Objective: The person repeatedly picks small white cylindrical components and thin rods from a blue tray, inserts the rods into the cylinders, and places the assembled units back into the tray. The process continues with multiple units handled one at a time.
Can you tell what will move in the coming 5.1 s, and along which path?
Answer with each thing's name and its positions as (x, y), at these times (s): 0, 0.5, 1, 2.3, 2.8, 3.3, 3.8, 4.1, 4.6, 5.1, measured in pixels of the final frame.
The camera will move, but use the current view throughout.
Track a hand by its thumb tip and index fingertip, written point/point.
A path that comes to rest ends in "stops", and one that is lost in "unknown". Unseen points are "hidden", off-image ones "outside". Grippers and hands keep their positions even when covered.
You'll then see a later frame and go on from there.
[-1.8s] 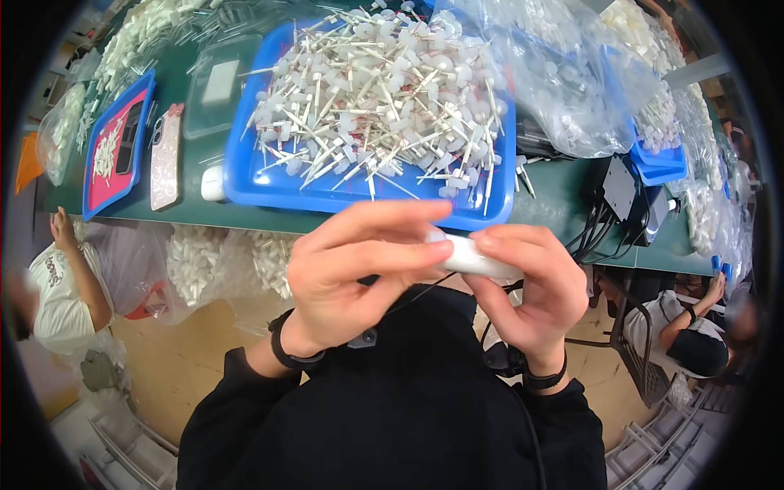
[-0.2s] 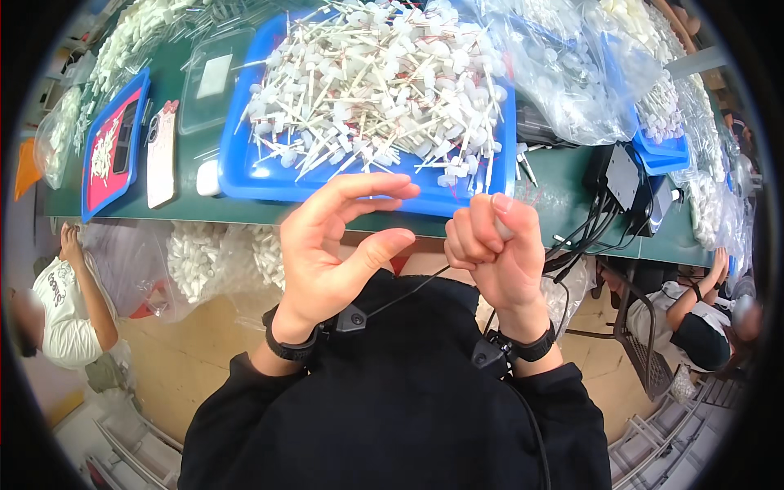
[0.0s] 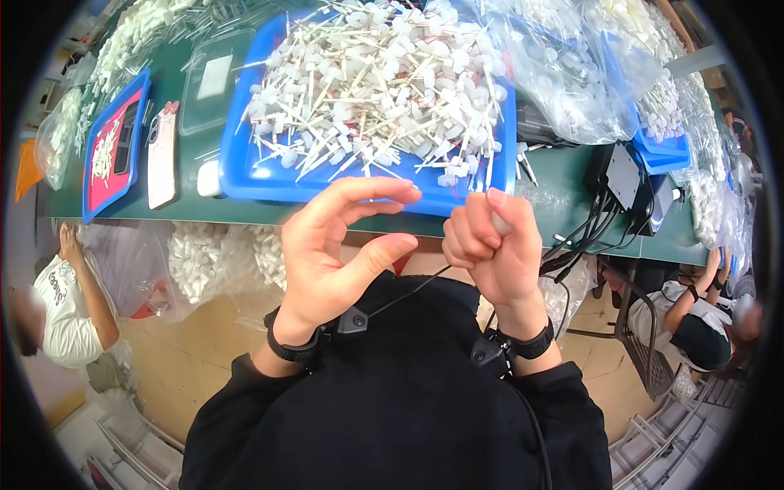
white plastic tube with translucent cap: (495, 232) (510, 236) (488, 233) (459, 264) (465, 263) (474, 250) (473, 263) (470, 257) (381, 227) (377, 235)
left hand: (410, 241)/(401, 186) (408, 239)/(404, 191) (416, 246)/(415, 194) (409, 261)/(421, 243) (426, 252)/(448, 239) (422, 244)/(424, 198) (418, 251)/(421, 215) (420, 258)/(421, 216) (350, 191)/(396, 228) (361, 185)/(402, 183)
right hand: (505, 178)/(498, 244) (521, 178)/(522, 255) (501, 176)/(499, 253) (439, 280)/(434, 245) (450, 269)/(430, 260) (485, 202)/(475, 265) (490, 234)/(475, 283) (480, 235)/(463, 279) (485, 244)/(447, 215) (442, 242)/(442, 228)

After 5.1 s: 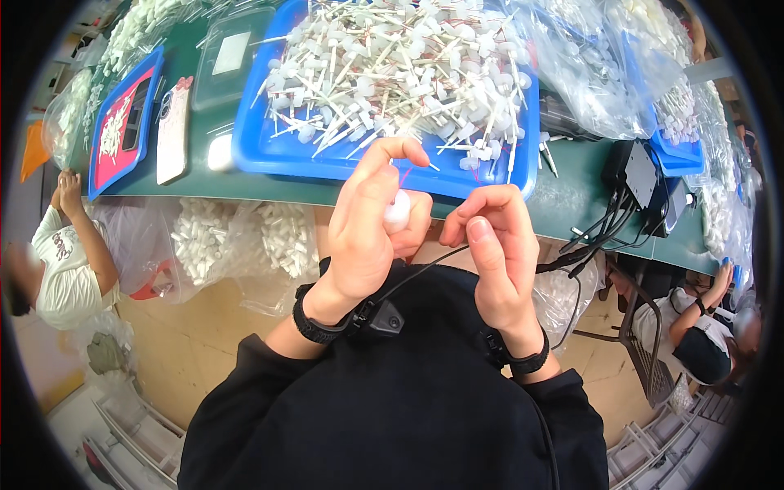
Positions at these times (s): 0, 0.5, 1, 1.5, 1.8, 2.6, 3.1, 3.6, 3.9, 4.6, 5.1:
white plastic tube with translucent cap: (396, 213) (425, 210) (423, 225) (425, 231) (442, 222) (463, 253) (474, 276) (477, 273) (473, 275) (475, 264) (476, 278)
left hand: (382, 160)/(424, 161) (416, 149)/(449, 150) (408, 173)/(428, 249) (419, 188)/(419, 252) (439, 208)/(438, 241) (466, 288)/(461, 242) (462, 295)/(463, 242) (469, 295)/(471, 244) (477, 302)/(484, 253) (472, 257)/(505, 270) (472, 281)/(490, 290)
right hand: (464, 224)/(463, 210) (415, 229)/(431, 191) (414, 244)/(431, 201) (409, 251)/(428, 210) (427, 248)/(439, 204) (481, 264)/(480, 224) (485, 293)/(495, 245) (482, 303)/(492, 232) (505, 288)/(495, 245) (505, 229)/(473, 219) (506, 290)/(498, 252)

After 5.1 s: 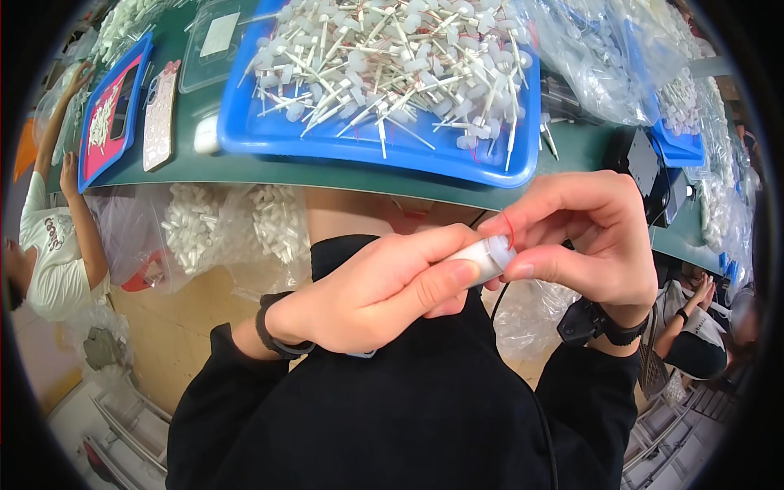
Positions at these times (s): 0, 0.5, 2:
white plastic tube with translucent cap: (475, 262) (468, 258) (433, 232)
left hand: (471, 266)/(490, 275) (466, 273)/(483, 257) (418, 167)/(437, 262)
right hand: (508, 276)/(499, 234) (502, 273)/(493, 232) (563, 202)/(471, 183)

